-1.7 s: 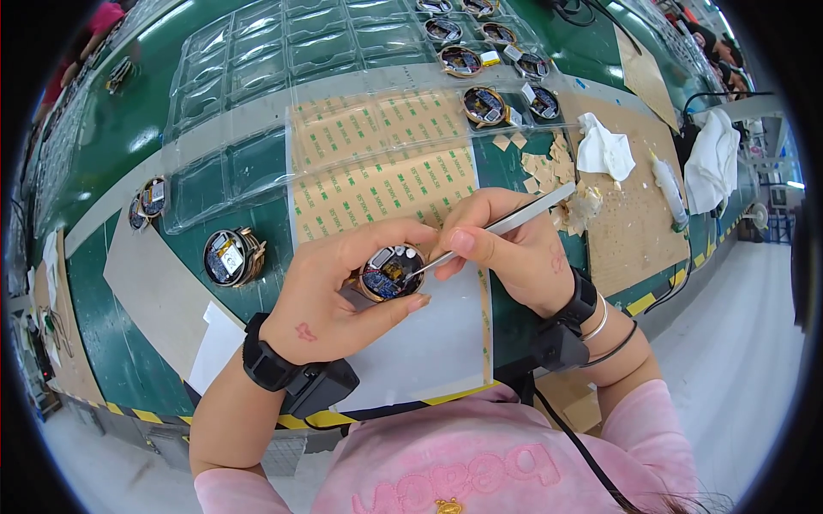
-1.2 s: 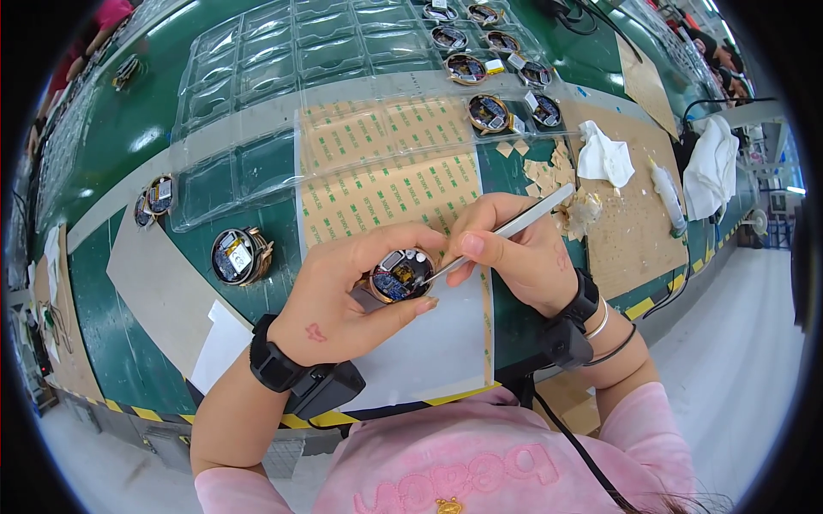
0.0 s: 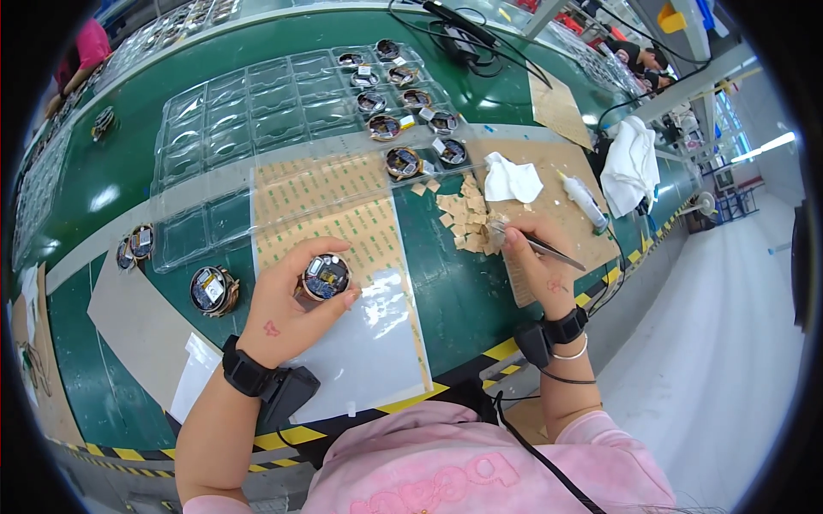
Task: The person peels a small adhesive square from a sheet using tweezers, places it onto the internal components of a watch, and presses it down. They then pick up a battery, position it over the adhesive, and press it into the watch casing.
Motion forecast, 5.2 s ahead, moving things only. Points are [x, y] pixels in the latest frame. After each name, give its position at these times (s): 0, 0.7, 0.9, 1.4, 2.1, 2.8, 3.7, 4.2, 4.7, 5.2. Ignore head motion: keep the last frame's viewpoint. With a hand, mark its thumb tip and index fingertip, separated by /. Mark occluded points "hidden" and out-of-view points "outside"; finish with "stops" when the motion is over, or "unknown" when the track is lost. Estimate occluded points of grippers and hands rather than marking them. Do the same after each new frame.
round open watch casing: [325, 276] [322, 268] [316, 265] [305, 256] [322, 256] [336, 260] [344, 274] stops
metal tweezers: [538, 245] [486, 296] [446, 295] [456, 260] [443, 261] [447, 270] [425, 261] [426, 278] stops
small tan adhesive square: hidden hidden hidden hidden hidden [373, 301] [349, 274] stops
small silver battery with yellow tape: [305, 299] hidden hidden hidden hidden hidden [320, 293] stops
left hand: [349, 296]/[346, 249] [352, 290]/[340, 236] [351, 288]/[332, 227] [341, 277]/[323, 222] [346, 277]/[323, 229] [349, 282]/[338, 229] [353, 301]/[358, 247] stops
right hand: [512, 233]/[512, 229] [468, 292]/[451, 280] [418, 302]/[401, 290] [429, 249]/[422, 256] [407, 261]/[413, 262] [414, 281]/[417, 285] [382, 273]/[390, 262] [383, 282]/[388, 269] unknown

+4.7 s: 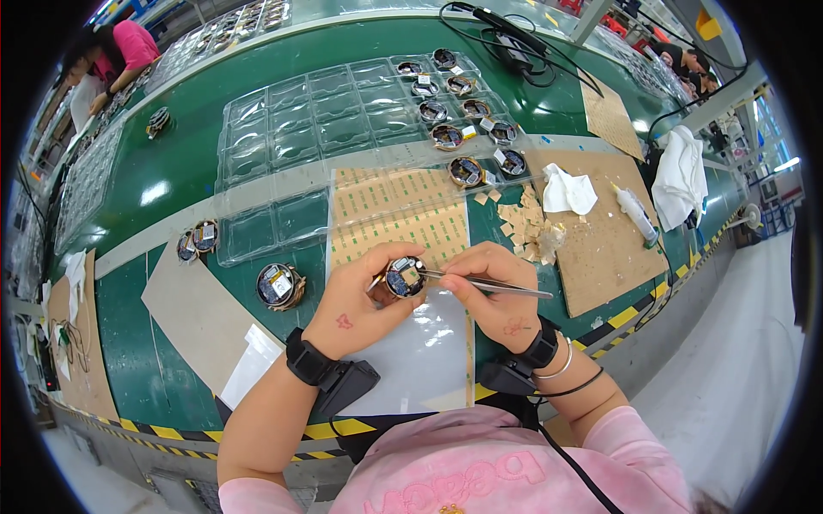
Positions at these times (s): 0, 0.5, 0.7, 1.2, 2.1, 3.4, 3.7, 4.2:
round open watch casing: [405, 276] [405, 277] [405, 278] [409, 278] [411, 273] [389, 260] [384, 249] [388, 244]
metal tweezers: [485, 286] [486, 288] [489, 293] [488, 288] [489, 284] [592, 256] [596, 268] [449, 280]
small silver battery with yellow tape: [381, 293] [381, 294] [381, 294] [385, 294] [392, 289] [365, 277] [359, 266] [368, 264]

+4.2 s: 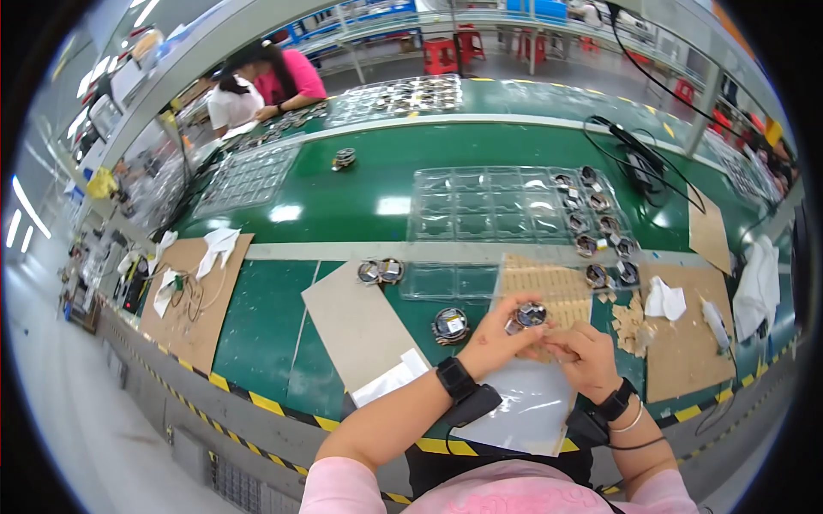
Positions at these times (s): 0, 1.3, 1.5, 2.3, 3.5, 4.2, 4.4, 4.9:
metal tweezers: [566, 350] [671, 337] [679, 334] [682, 328] [579, 348] [573, 359] [571, 359] [582, 334]
right hand: [553, 348]/[546, 340] [661, 324]/[663, 322] [667, 326]/[670, 319] [672, 322]/[670, 314] [564, 338]/[561, 328] [555, 347]/[551, 343] [554, 349]/[549, 343] [565, 328]/[563, 316]

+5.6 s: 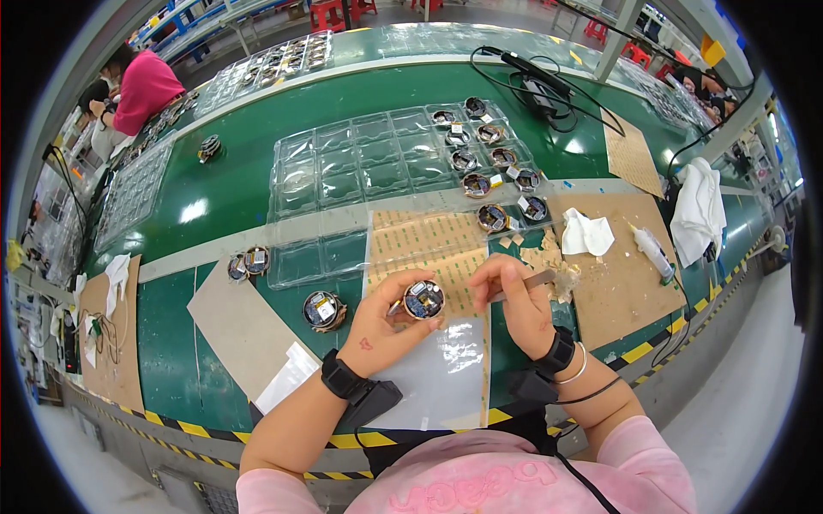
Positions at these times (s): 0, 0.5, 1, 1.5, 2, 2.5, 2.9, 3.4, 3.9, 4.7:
round open watch casing: [421, 294] [429, 300] [451, 294] [449, 317] [449, 312] [442, 302] [445, 304] [428, 299] [430, 297] [435, 303]
metal tweezers: [521, 285] [490, 298] [476, 311] [463, 324] [478, 307] [481, 301] [485, 306] hidden hidden [479, 299]
right hand: [505, 263]/[472, 285] [466, 292]/[452, 295] [449, 325]/[434, 314] [442, 321]/[437, 311] [460, 303]/[451, 290] [460, 295]/[449, 283] [460, 308]/[449, 286] [451, 320]/[442, 291] [448, 321]/[442, 291] [458, 306]/[455, 294]

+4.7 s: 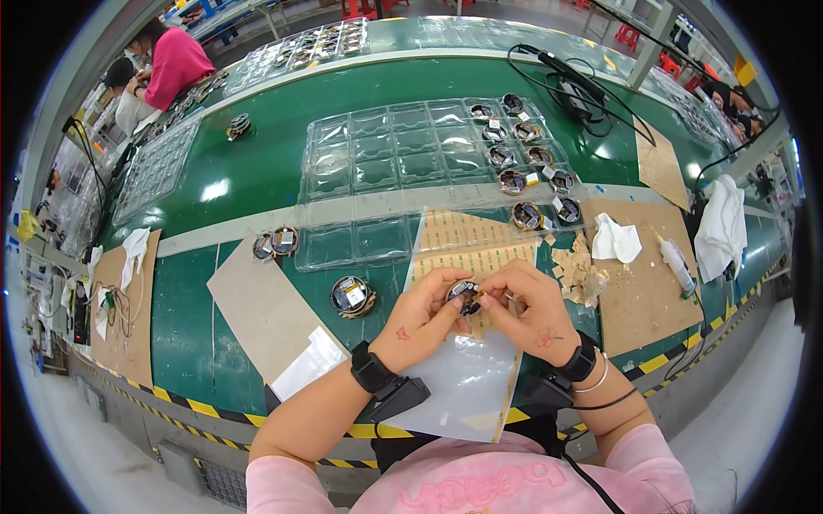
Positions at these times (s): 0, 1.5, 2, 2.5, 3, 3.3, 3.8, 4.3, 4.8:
round open watch casing: [464, 297] [460, 300] [460, 301] [458, 299] [461, 297] [462, 294] [458, 287] [460, 287] [450, 287]
metal tweezers: [509, 297] [505, 296] [506, 295] [503, 294] [496, 298] [495, 296] [490, 290] [484, 280] [477, 270]
small silver battery with yellow tape: [477, 299] [472, 299] [472, 300] [470, 298] [469, 298] [468, 293] [461, 286] [466, 288] [458, 287]
left hand: [460, 302]/[468, 275] [459, 300]/[462, 282] [458, 302]/[464, 282] [457, 301]/[462, 280] [457, 306]/[465, 276] [458, 304]/[465, 274] [454, 295]/[460, 264] [452, 297]/[457, 268] [452, 307]/[443, 259]
right hand: [488, 302]/[487, 290] [477, 302]/[485, 290] [476, 301]/[485, 291] [476, 301]/[485, 291] [475, 300]/[483, 291] [472, 298]/[480, 290] [471, 289]/[477, 282] [471, 290]/[478, 281] [465, 291]/[471, 283]

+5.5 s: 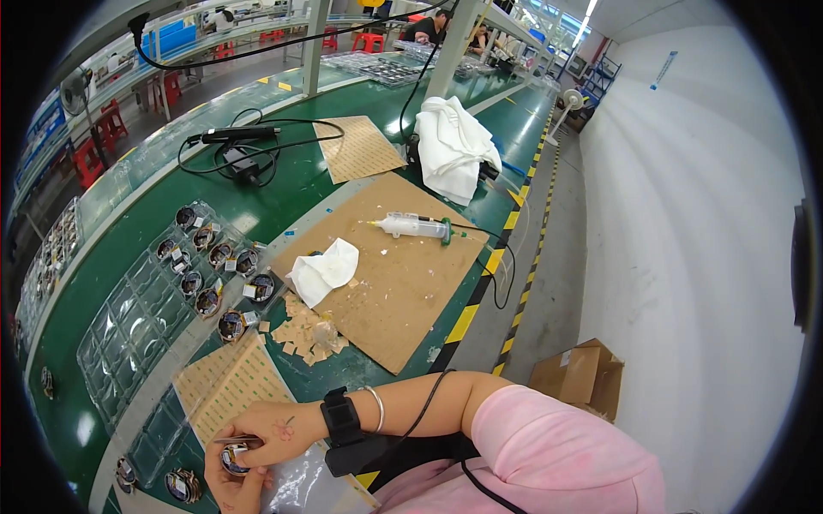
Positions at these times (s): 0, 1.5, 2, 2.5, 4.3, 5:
round open watch casing: [238, 456] [248, 454] [247, 451] [249, 453] [179, 462] [175, 487]
metal tweezers: [238, 439] [250, 434] [251, 433] [254, 433] [250, 384] [245, 394]
small silver battery with yellow tape: [240, 455] [248, 453] [248, 449] [250, 450] [181, 462] [177, 485]
left hand: [258, 461]/[222, 426] [275, 463]/[246, 422] [275, 461]/[245, 419] [274, 461]/[242, 418] [212, 477]/[174, 443] [191, 495]/[160, 469]
right hand: [245, 457]/[236, 450] [245, 458]/[242, 452] [245, 453]/[251, 449] [248, 452]/[258, 453] [234, 403]/[253, 419] [233, 413]/[252, 425]

